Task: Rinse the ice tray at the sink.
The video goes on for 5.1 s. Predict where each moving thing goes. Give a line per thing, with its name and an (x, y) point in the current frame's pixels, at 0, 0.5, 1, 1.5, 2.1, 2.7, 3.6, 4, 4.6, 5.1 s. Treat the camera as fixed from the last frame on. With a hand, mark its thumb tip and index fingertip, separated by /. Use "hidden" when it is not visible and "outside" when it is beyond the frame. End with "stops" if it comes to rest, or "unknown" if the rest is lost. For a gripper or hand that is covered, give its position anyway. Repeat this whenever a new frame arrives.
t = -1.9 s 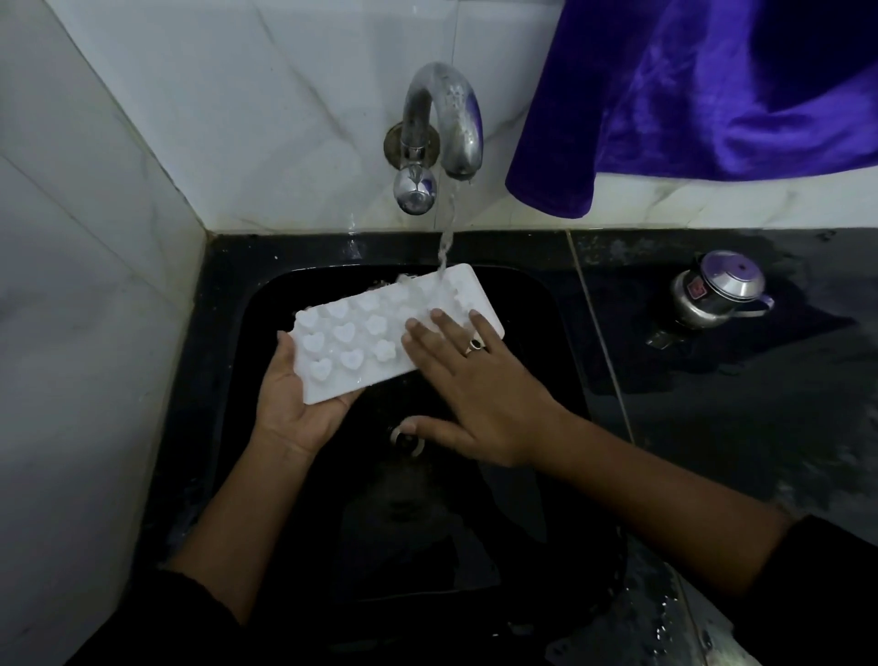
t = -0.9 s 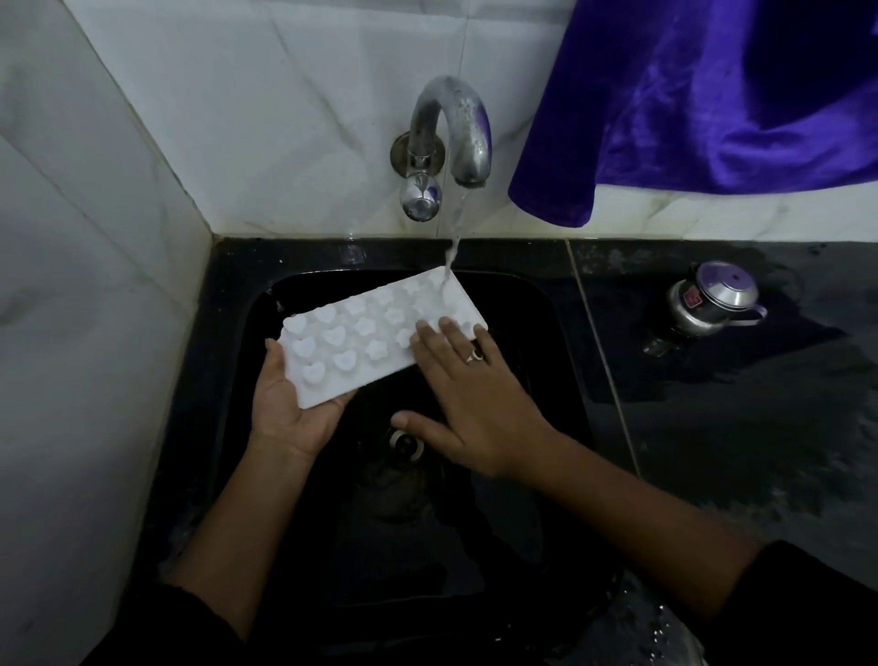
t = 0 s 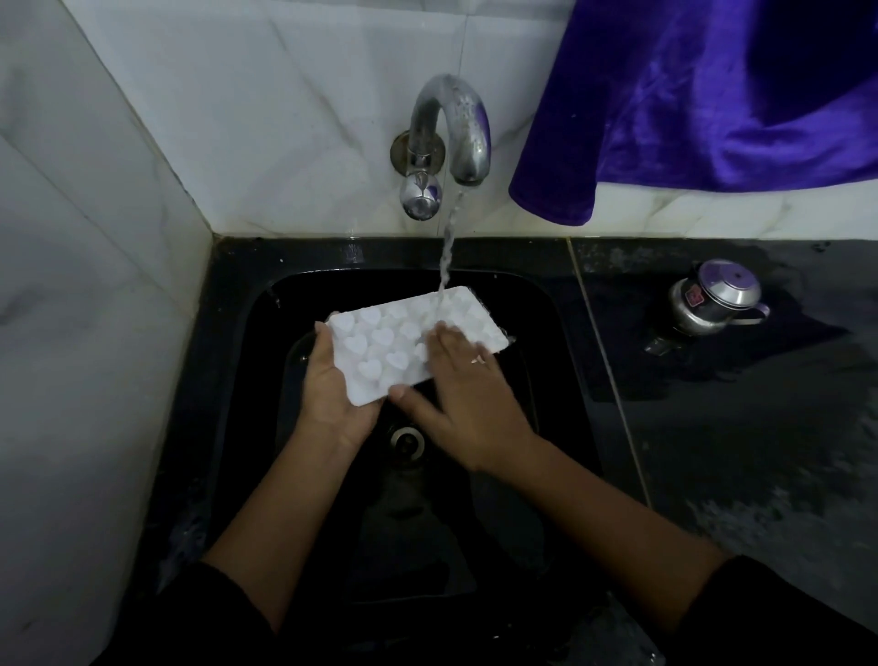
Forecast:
white ice tray: (414, 341) (415, 339) (424, 347) (433, 342) (441, 342) (456, 351) (497, 336) (437, 357) (392, 363) (356, 369)
left hand: (325, 321)/(382, 309) (344, 313)/(403, 305) (352, 316)/(412, 320) (355, 312)/(424, 311) (349, 311)/(405, 305) (356, 318)/(413, 314) (393, 297)/(442, 297) (355, 325)/(414, 318) (305, 347)/(353, 325) (260, 370)/(293, 352)
right hand: (399, 386)/(434, 330) (411, 380)/(438, 335) (385, 404)/(412, 350) (387, 386)/(408, 326) (373, 405)/(388, 330) (390, 378)/(420, 317) (426, 355)/(454, 292) (427, 333)/(465, 297) (438, 297)/(455, 284) (447, 323)/(440, 331)

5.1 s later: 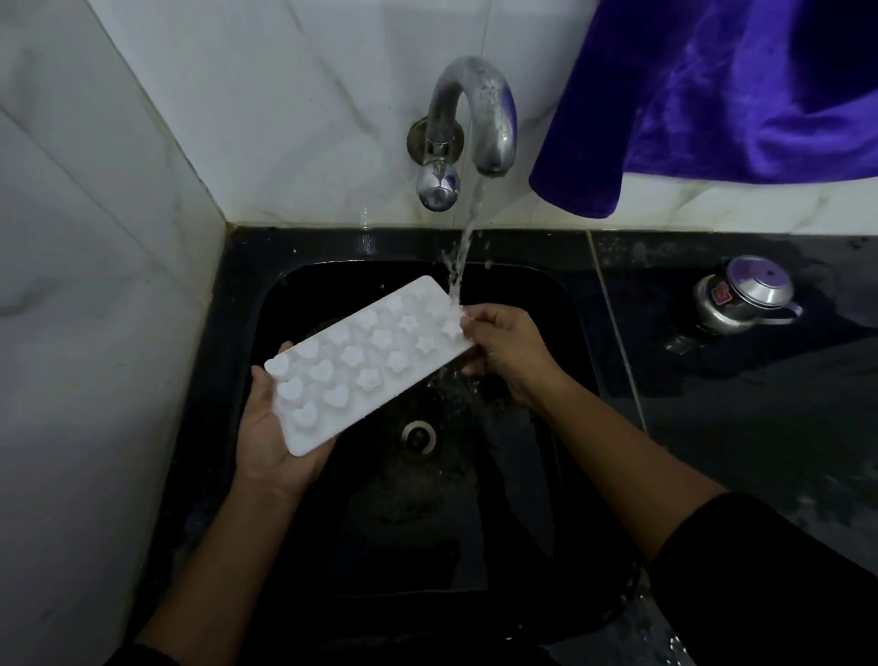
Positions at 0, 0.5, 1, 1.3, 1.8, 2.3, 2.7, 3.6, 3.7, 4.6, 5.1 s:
white ice tray: (369, 364) (373, 368) (389, 380) (404, 372) (411, 346) (401, 338) (402, 349) (411, 355) (388, 340) (444, 366) (480, 341)
left hand: (272, 362)/(306, 345) (277, 368)/(305, 358) (296, 372)/(336, 358) (292, 342)/(344, 336) (398, 336)/(400, 337) (391, 332)/(382, 315) (390, 351)/(369, 317) (394, 356)/(372, 320) (378, 342)/(355, 309) (422, 348)/(429, 337) (421, 337)/(435, 328)
right hand: (463, 318)/(455, 326) (454, 303)/(453, 327) (453, 289)/(450, 323) (458, 297)/(445, 325) (455, 345)/(443, 363) (441, 334)/(430, 354) (440, 313)/(430, 334) (446, 318)/(439, 341) (432, 350)/(431, 374) (468, 338)/(453, 362) (503, 324)/(487, 342)

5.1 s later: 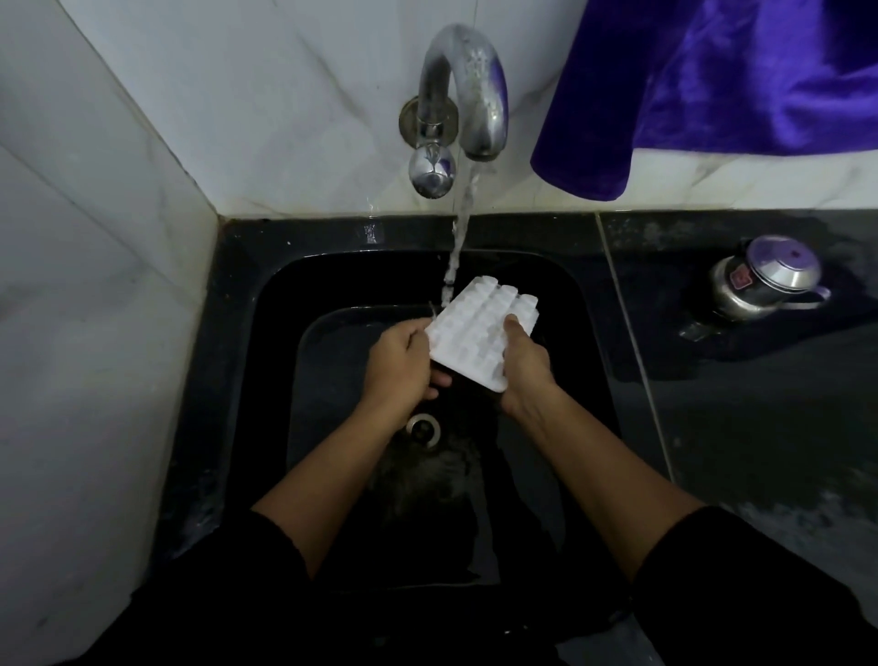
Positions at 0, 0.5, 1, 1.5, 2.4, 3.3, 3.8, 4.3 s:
white ice tray: (481, 334) (469, 340) (479, 350) (472, 375) (459, 364) (461, 299) (443, 298) (390, 289)
left hand: (419, 331)/(434, 321) (426, 321)/(437, 325) (428, 298)/(439, 300) (405, 282)/(423, 282) (378, 293)/(390, 314) (384, 365)/(390, 327) (342, 291)/(365, 256) (278, 308)/(293, 278)
right hand: (505, 315)/(490, 334) (495, 320)/(479, 338) (508, 331)/(491, 343) (498, 356)/(484, 365) (534, 324)/(508, 349) (551, 250)/(536, 248) (540, 329)/(523, 318) (525, 268)/(500, 259)

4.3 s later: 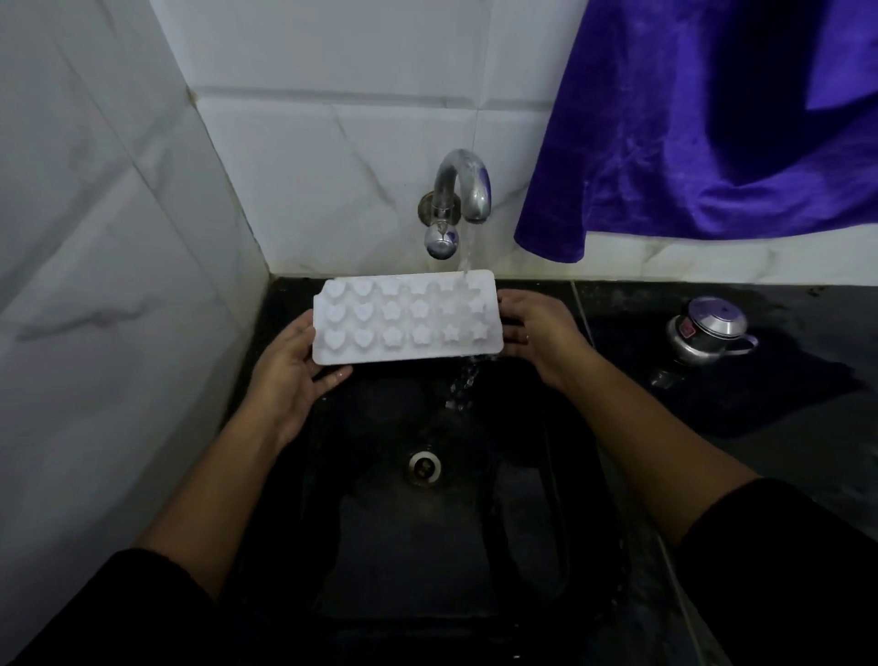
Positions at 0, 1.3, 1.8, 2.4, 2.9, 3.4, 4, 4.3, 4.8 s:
white ice tray: (407, 319) (438, 337) (388, 341) (482, 328) (472, 316) (444, 324) (509, 345) (476, 327) (480, 318)
left hand: (323, 328)/(335, 309) (339, 360)/(362, 372) (282, 346)/(309, 338) (400, 367)/(419, 364) (393, 299)/(407, 290) (361, 345)/(373, 339) (427, 351)/(439, 342) (397, 317)/(407, 306) (400, 353)/(409, 350)
right hand: (509, 305)/(491, 299) (503, 292)/(504, 308) (473, 330)/(455, 328) (551, 286)/(540, 282) (547, 331)/(539, 325) (524, 292)/(516, 289) (579, 333)/(567, 331) (550, 331)/(539, 326) (556, 284)/(546, 277)

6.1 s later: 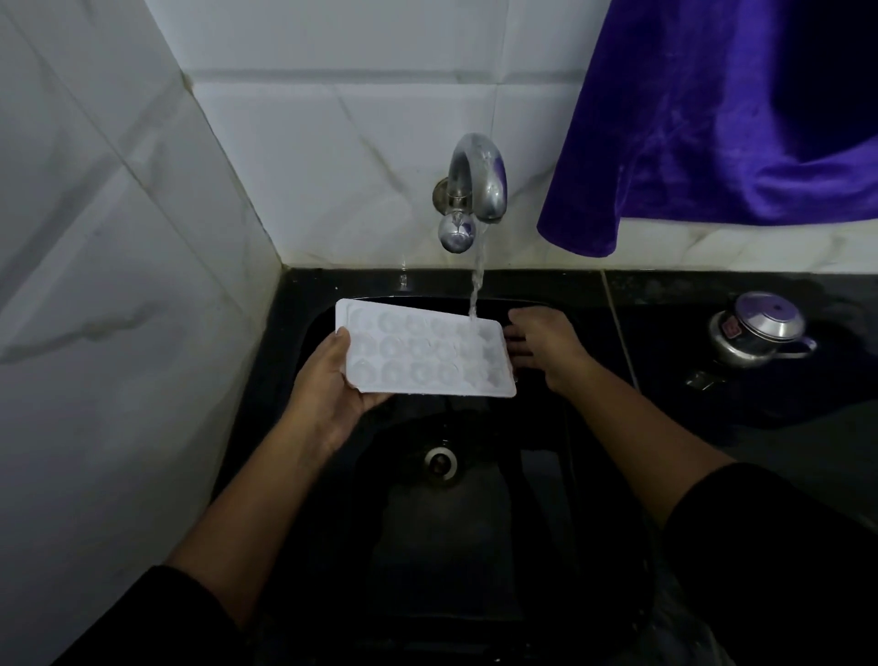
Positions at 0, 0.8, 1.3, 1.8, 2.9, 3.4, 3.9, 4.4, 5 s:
white ice tray: (424, 350) (441, 364) (413, 368) (435, 365) (435, 334) (408, 352) (412, 351) (403, 382) (484, 440)
left hand: (345, 332)/(371, 326) (353, 360)/(391, 355) (324, 368)/(359, 360) (339, 341)/(366, 344) (314, 328)/(332, 323) (306, 352)/(306, 329) (301, 368)/(309, 347) (299, 398)/(298, 362) (382, 414)/(411, 444)
right hand: (511, 314)/(503, 321) (463, 226)/(453, 245) (471, 319)/(472, 346) (520, 309)/(504, 330) (537, 309)/(528, 307) (522, 329)/(517, 311) (512, 332)/(507, 319) (511, 358)/(505, 338) (580, 430)/(592, 456)

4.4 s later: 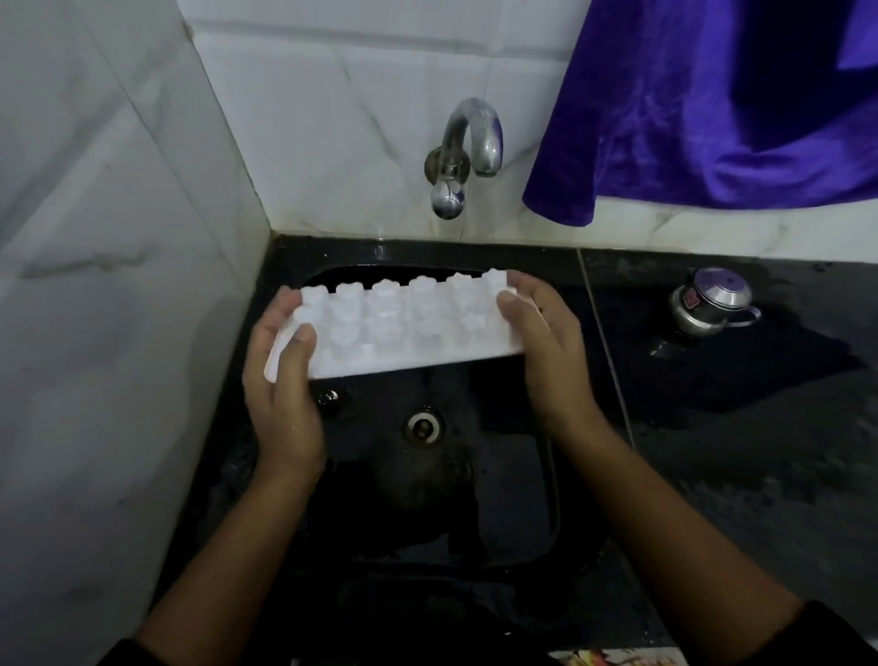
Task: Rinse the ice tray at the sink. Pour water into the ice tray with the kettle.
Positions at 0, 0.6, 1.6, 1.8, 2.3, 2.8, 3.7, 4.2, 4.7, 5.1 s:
white ice tray: (401, 327) (470, 391) (744, 407) (739, 407) (728, 412) stops
small steel kettle: (711, 302) (711, 302) (711, 302) (711, 302) (711, 302) (711, 302) outside outside outside outside
left hand: (306, 332)/(304, 301) (381, 357)/(402, 394) (745, 439)/(684, 422) (733, 437)/(680, 410) (710, 436)/(673, 402) (710, 436)/(669, 404) (722, 443)/(677, 409) (742, 452)/(676, 408) stops
right hand: (503, 301)/(497, 286) (558, 378)/(569, 401) (834, 401)/(820, 375) (828, 396)/(815, 378) (802, 334)/(799, 340) (747, 306)/(759, 325) outside outside outside outside

